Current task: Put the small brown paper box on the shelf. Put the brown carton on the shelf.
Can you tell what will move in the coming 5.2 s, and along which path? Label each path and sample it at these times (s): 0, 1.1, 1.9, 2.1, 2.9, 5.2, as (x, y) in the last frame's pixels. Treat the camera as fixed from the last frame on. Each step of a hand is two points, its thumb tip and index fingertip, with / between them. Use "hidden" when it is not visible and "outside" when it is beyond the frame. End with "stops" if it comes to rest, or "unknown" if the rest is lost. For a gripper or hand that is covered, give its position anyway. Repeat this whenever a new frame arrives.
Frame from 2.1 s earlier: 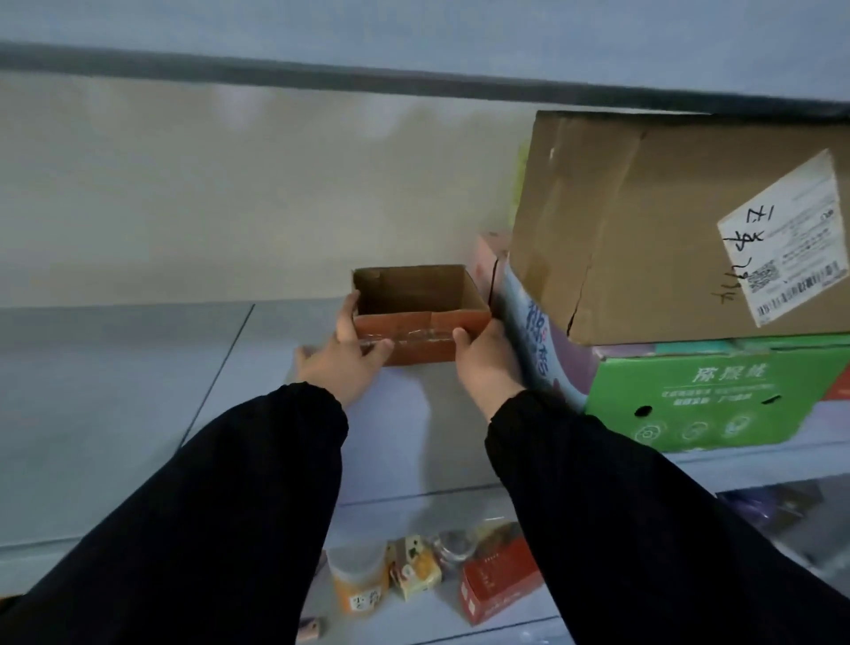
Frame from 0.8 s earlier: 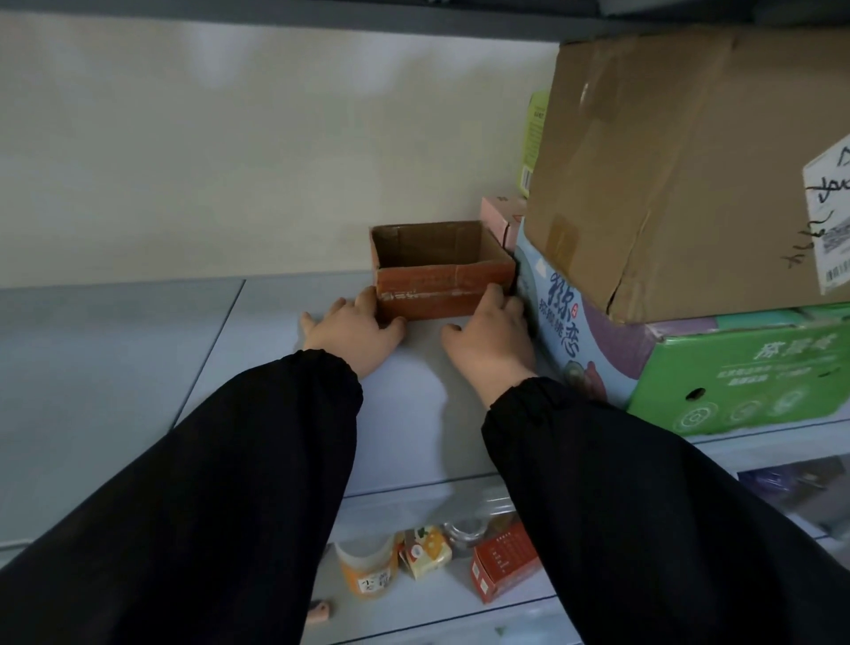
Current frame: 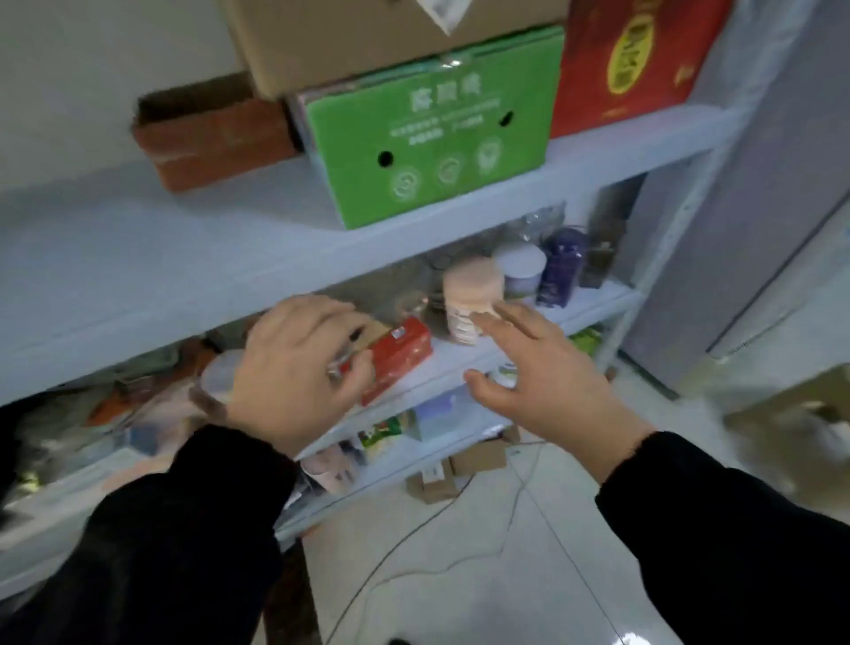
left hand: (358, 348)/(358, 324) outside outside outside outside unknown
right hand: (469, 372)/(476, 324) outside outside outside outside (448, 550)/(383, 483)

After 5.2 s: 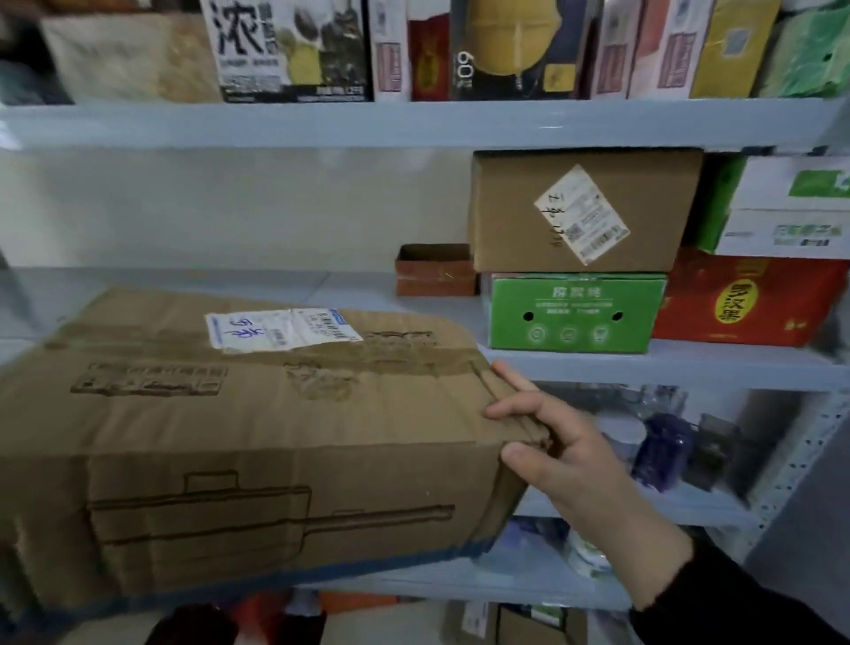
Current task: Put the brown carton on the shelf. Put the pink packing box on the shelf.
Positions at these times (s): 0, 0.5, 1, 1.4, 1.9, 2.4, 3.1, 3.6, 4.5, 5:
brown carton with blue stripe: (266, 446) (287, 311) (355, 302) (358, 296) (366, 295) (372, 299) stops
right hand: (500, 453)/(485, 424) (420, 298)/(394, 284) (403, 310)/(415, 271) (392, 306)/(412, 267) (393, 308)/(413, 269) (418, 324)/(431, 277) outside unknown

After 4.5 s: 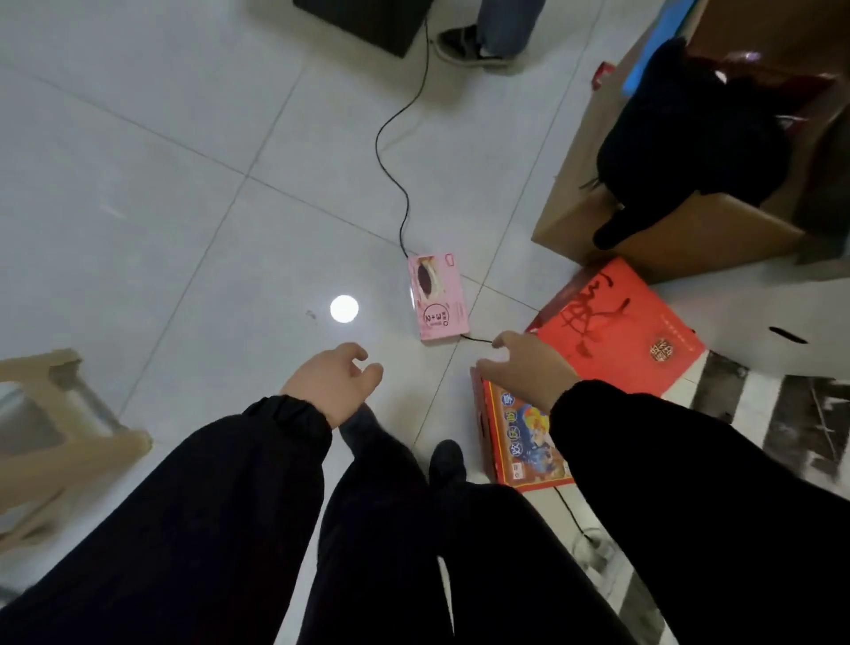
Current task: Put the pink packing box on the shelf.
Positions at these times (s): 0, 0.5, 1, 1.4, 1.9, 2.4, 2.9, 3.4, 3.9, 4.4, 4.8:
pink 3+2 snack box: (438, 297) (438, 297) (432, 276) (385, 246) outside hidden hidden hidden hidden hidden hidden
left hand: (375, 359)/(364, 351) (410, 334)/(400, 327) (425, 322)/(429, 314) (345, 269)/(342, 226) unknown
right hand: (479, 361)/(495, 344) (459, 315)/(477, 301) (456, 307)/(457, 314) (405, 237)/(413, 237) unknown

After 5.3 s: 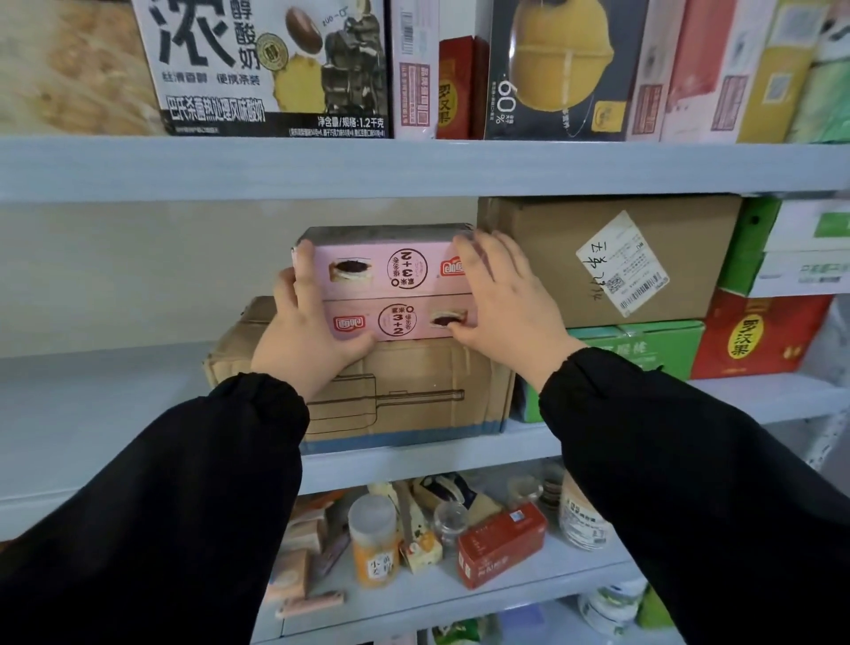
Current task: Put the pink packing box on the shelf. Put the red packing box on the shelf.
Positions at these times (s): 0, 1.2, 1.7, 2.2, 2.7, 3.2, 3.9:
left hand: (374, 335)/(302, 243) (751, 523)/(722, 471) outside unknown
right hand: (448, 322)/(466, 239) (824, 573)/(844, 505) outside unknown

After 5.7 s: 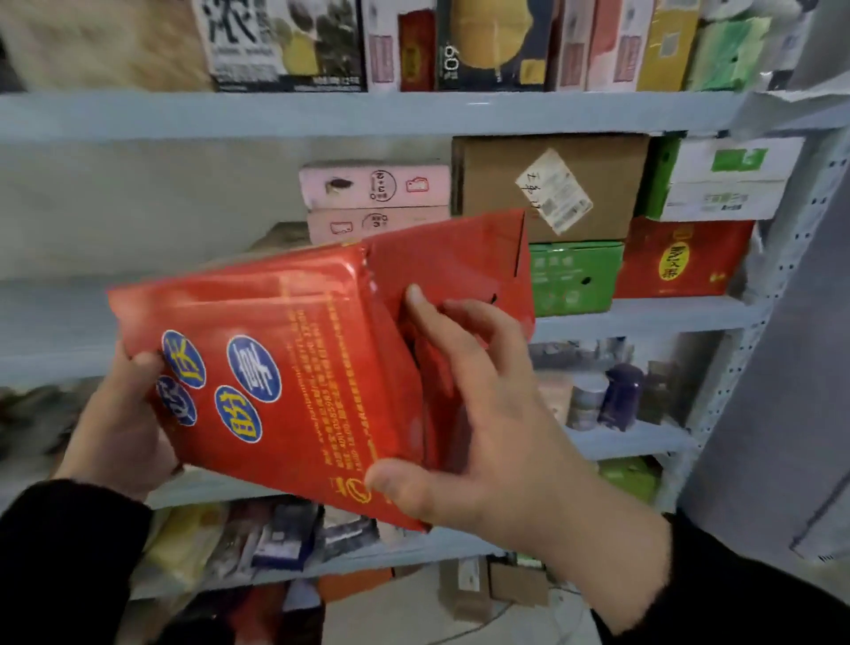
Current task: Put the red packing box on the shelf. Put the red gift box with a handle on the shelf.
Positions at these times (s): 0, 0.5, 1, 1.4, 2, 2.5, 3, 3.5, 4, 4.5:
red packing box with cartoon print: (319, 366) outside outside (143, 298) (201, 281) (206, 279) (206, 279) hidden hidden hidden
right hand: (372, 495)/(409, 290) outside (68, 335)/(66, 244) (185, 299)/(176, 237) (218, 287)/(201, 240) (214, 303)/(222, 266) (406, 411)/(434, 376) outside outside outside

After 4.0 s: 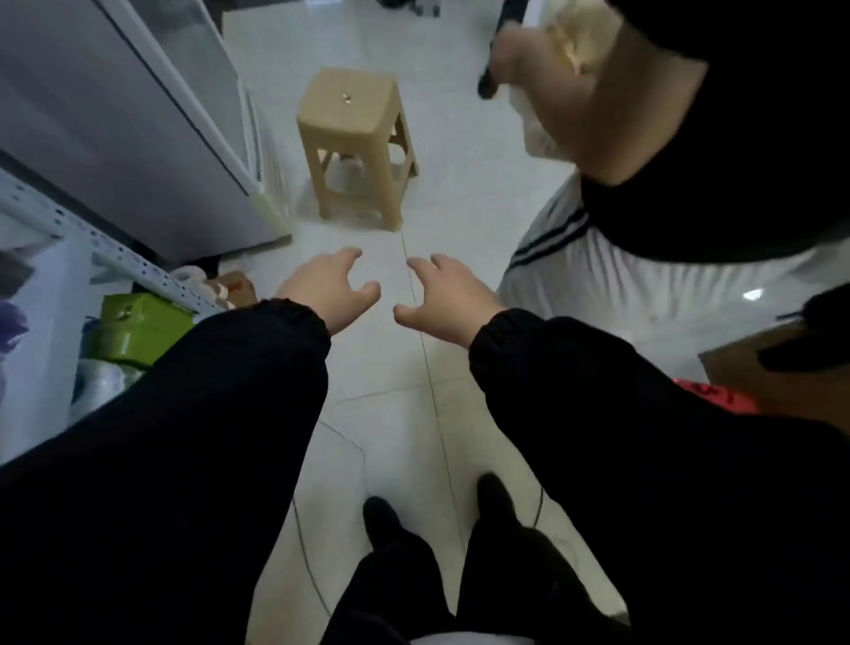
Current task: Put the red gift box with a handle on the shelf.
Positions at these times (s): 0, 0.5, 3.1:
red gift box with handle: (717, 396) (717, 396) (812, 246)
left hand: (375, 281)/(357, 247) (556, 349)/(554, 306) (645, 184)/(634, 176)
right hand: (397, 308)/(414, 259) (588, 404)/(619, 373) outside/(845, 292)

